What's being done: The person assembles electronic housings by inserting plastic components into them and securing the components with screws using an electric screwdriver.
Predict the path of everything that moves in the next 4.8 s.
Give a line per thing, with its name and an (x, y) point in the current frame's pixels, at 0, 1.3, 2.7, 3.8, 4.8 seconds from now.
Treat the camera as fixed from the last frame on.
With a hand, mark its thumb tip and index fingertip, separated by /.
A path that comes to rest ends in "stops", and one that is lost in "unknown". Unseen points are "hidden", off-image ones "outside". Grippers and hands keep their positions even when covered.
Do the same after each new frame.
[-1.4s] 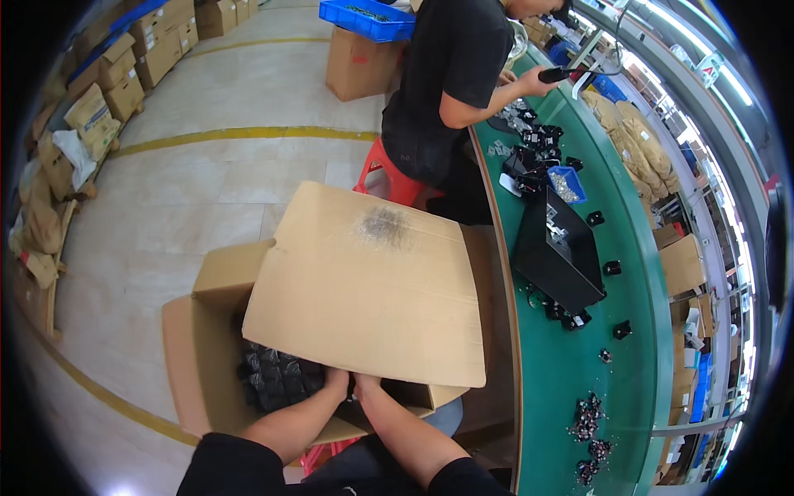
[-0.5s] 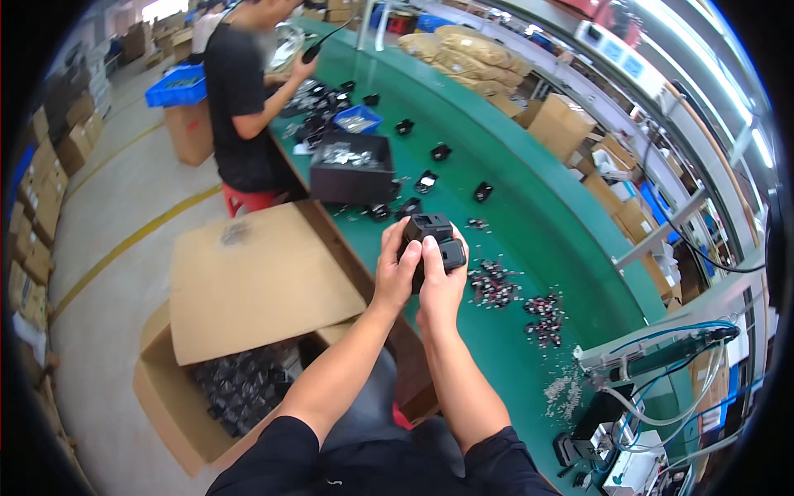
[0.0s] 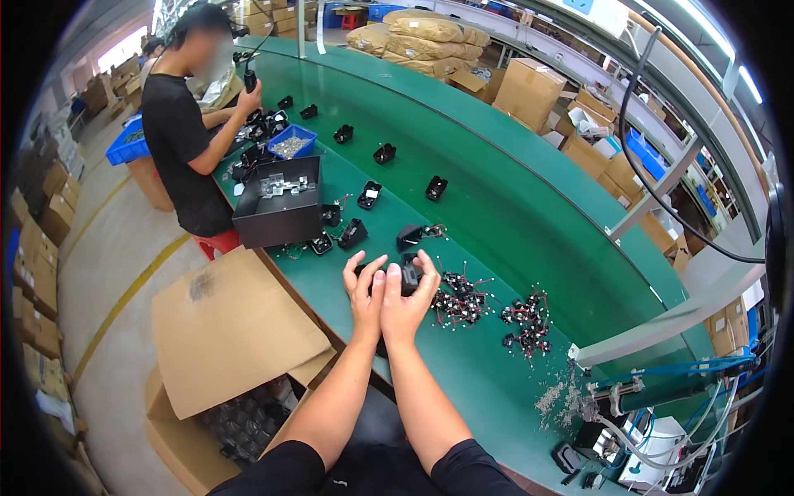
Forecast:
bunch of black plastic housings: (399, 270) (385, 262) stops
black plastic housing: (411, 273) (455, 402) (463, 385) (454, 418) (464, 408)
small black wired component: hidden hidden (497, 389) (479, 409) (483, 413)
left hand: (383, 274)/(380, 256) (437, 400)/(447, 374) (468, 399)/(474, 375) (475, 403)/(477, 415) (475, 417)/(486, 398)
right hand: (393, 268)/(418, 255) (436, 417)/(473, 384) (495, 395)/(511, 373) (485, 411)/(487, 405) (491, 414)/(490, 413)

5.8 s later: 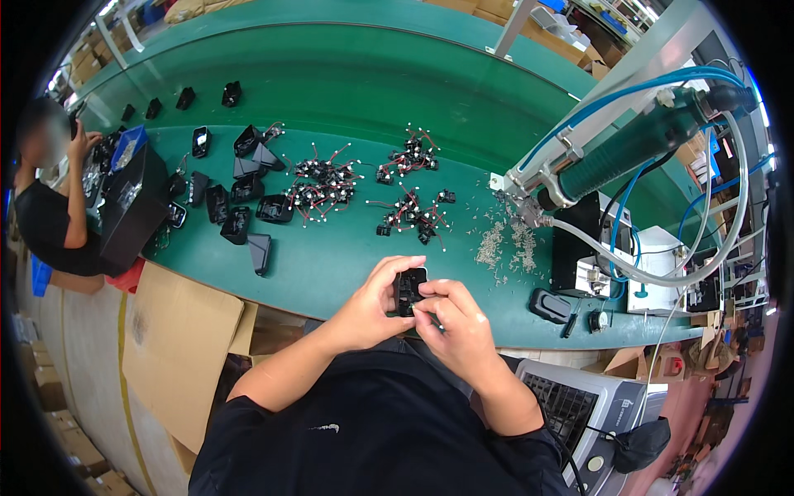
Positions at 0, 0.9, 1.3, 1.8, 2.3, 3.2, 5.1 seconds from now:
black plastic housing: (408, 290) (425, 280) (424, 275) (425, 277) (424, 276) (426, 285) (304, 100)
small black wired component: (411, 301) (423, 288) (424, 285) hidden hidden hidden hidden
green electric screwdriver with blue hoses: (614, 155) (614, 155) (606, 172) (577, 239) (571, 251) (558, 236) (605, 144)
left hand: (415, 320)/(421, 257) (426, 312)/(431, 263) (427, 309)/(422, 281) (430, 314)/(424, 290) (430, 313)/(424, 289) (431, 316)/(434, 260) (275, 285)/(257, 229)
right hand: (419, 315)/(424, 306) (559, 269)/(631, 226) (649, 166)/(596, 121) (613, 302)/(519, 194) (604, 304)/(518, 214) (581, 294)/(498, 196) (385, 248)/(386, 232)

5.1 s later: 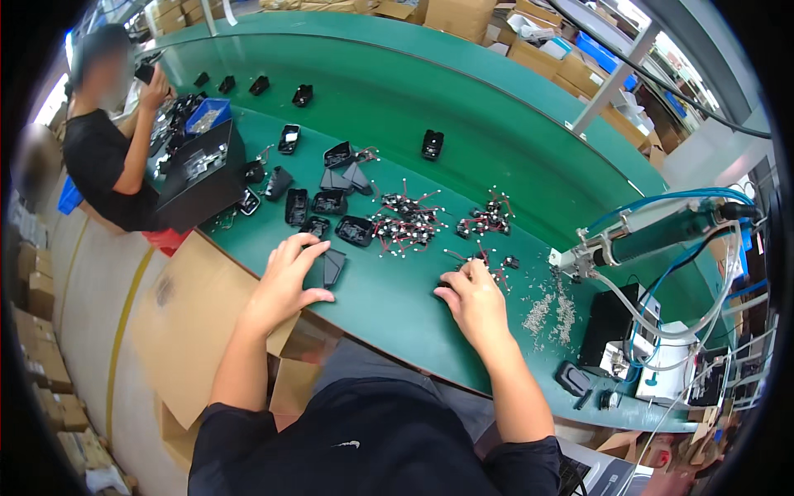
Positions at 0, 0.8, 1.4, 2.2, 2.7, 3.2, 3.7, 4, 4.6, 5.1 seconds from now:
black plastic housing: (331, 267) (331, 267) (344, 292) (431, 326) (433, 321) (450, 330) (454, 331) (458, 332) stops
small black wired component: (444, 286) (450, 331) (460, 344) (454, 333) (453, 335) (450, 339) (452, 339) (455, 339) (454, 329) (456, 336)
left hand: (327, 302)/(325, 244) (323, 283)/(308, 239) (343, 317)/(353, 291) (424, 350)/(448, 306) (431, 348)/(437, 288) (441, 351)/(463, 304) (444, 350)/(468, 303) (447, 352)/(472, 307) (453, 351)/(470, 304) (452, 359)/(455, 333)
right hand: (441, 294)/(446, 279) (444, 339)/(452, 323) (447, 342)/(459, 334) (463, 353)/(469, 334) (453, 347)/(457, 336) (455, 349)/(457, 340) (455, 349)/(458, 343) (460, 348)/(460, 343) (526, 339)/(554, 317) (681, 230)/(649, 195)

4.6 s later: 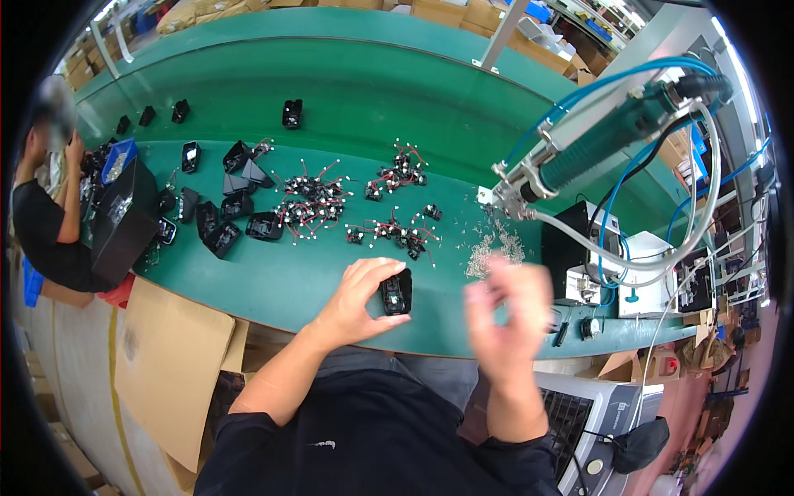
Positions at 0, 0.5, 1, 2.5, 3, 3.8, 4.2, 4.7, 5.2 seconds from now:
black plastic housing: (396, 293) (403, 296) (402, 295) (401, 303) (396, 302) (335, 125) (315, 119) stops
black plastic housing: (264, 226) (264, 226) (264, 226) (264, 226) (264, 226) (264, 226) (264, 226) (301, 288) (345, 245)
green electric screwdriver with blue hoses: (595, 143) (577, 144) (548, 259) (523, 241) (521, 255) (612, 265) (599, 149) stops
left hand: (403, 320)/(404, 267) (406, 328)/(400, 302) (407, 328)/(397, 306) (408, 331)/(404, 288) (407, 332)/(404, 287) (339, 145)/(349, 108) (273, 254)/(280, 199) (305, 294)/(308, 260) (357, 252)/(348, 236)
right hand: (469, 292)/(491, 261) (619, 128)/(572, 102) (592, 317)/(483, 216) (572, 299)/(472, 205) (556, 303)/(460, 228) (548, 266)/(574, 224) (574, 278)/(649, 253) (363, 249)/(379, 233) (363, 243)/(366, 238)

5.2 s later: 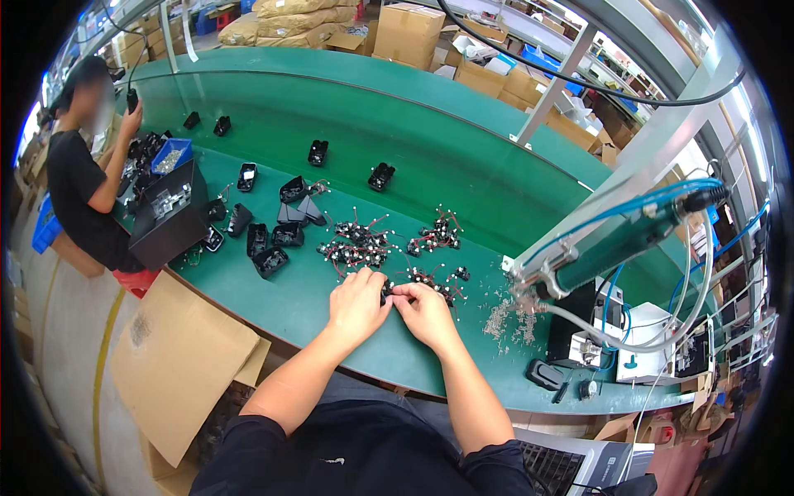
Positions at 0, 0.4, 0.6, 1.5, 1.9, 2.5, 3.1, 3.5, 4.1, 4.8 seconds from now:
black plastic housing: (378, 293) (378, 302) (372, 297) (409, 358) (411, 361) (416, 359) (430, 342) stops
small black wired component: (392, 290) (398, 299) (415, 309) (419, 364) (419, 366) (425, 363) (436, 346) (436, 350) hidden hidden
green electric screwdriver with blue hoses: (608, 252) (608, 252) (608, 252) (608, 252) (608, 252) (608, 252) (608, 252) (582, 287) (552, 309) (587, 288)
left hand: (387, 300)/(381, 284) (385, 303)/(382, 294) (382, 304)/(373, 278) (414, 391)/(420, 332) (412, 388)/(425, 338) (413, 379)/(428, 334) (427, 368)/(430, 338) (428, 373)/(428, 349) (431, 374)/(424, 354) (431, 374)/(440, 315)
right hand: (395, 293)/(397, 289) (397, 290)/(396, 297) (413, 310)/(412, 309) (421, 377)/(424, 373) (422, 380)/(424, 376) (424, 375)/(425, 367) (597, 248)/(649, 234) (620, 311)/(558, 251) (582, 350)/(511, 282) (621, 333)/(545, 251)

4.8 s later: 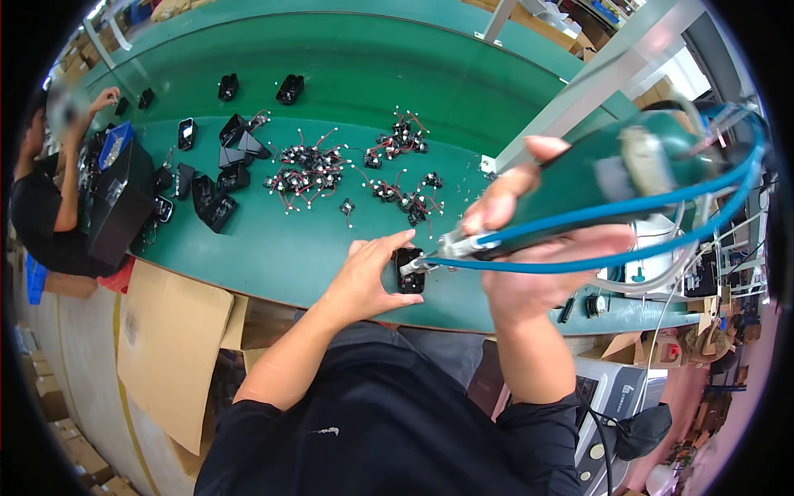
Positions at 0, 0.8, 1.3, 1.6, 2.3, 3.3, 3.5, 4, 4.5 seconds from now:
black plastic housing: (409, 270) (403, 272) (377, 191) (341, 97) (316, 95) stops
black plastic housing: (217, 213) (217, 213) (217, 213) (218, 213) (220, 212) (322, 252) (327, 244) (355, 267) (377, 275)
small black wired component: (347, 207) (347, 207) (347, 207) (347, 207) (354, 212) (376, 229) (380, 237) (360, 275) hidden
green electric screwdriver with blue hoses: (589, 184) (530, 211) (623, 217) (583, 236) (595, 143) stops
left hand: (415, 300)/(413, 231) (417, 302)/(411, 224) (382, 221)/(395, 146) (343, 116)/(351, 69) (237, 230)/(213, 199) (312, 257)/(316, 237) (356, 262)/(303, 214) (372, 278)/(354, 228) (385, 281)/(383, 227)
right hand: (645, 250)/(524, 133) (564, 262)/(469, 183) (648, 239)/(619, 166) (563, 251)/(585, 206) (344, 220)/(357, 200) (371, 225)/(370, 217) (379, 239)/(382, 227) (372, 271)/(367, 265) (386, 271)/(381, 258)

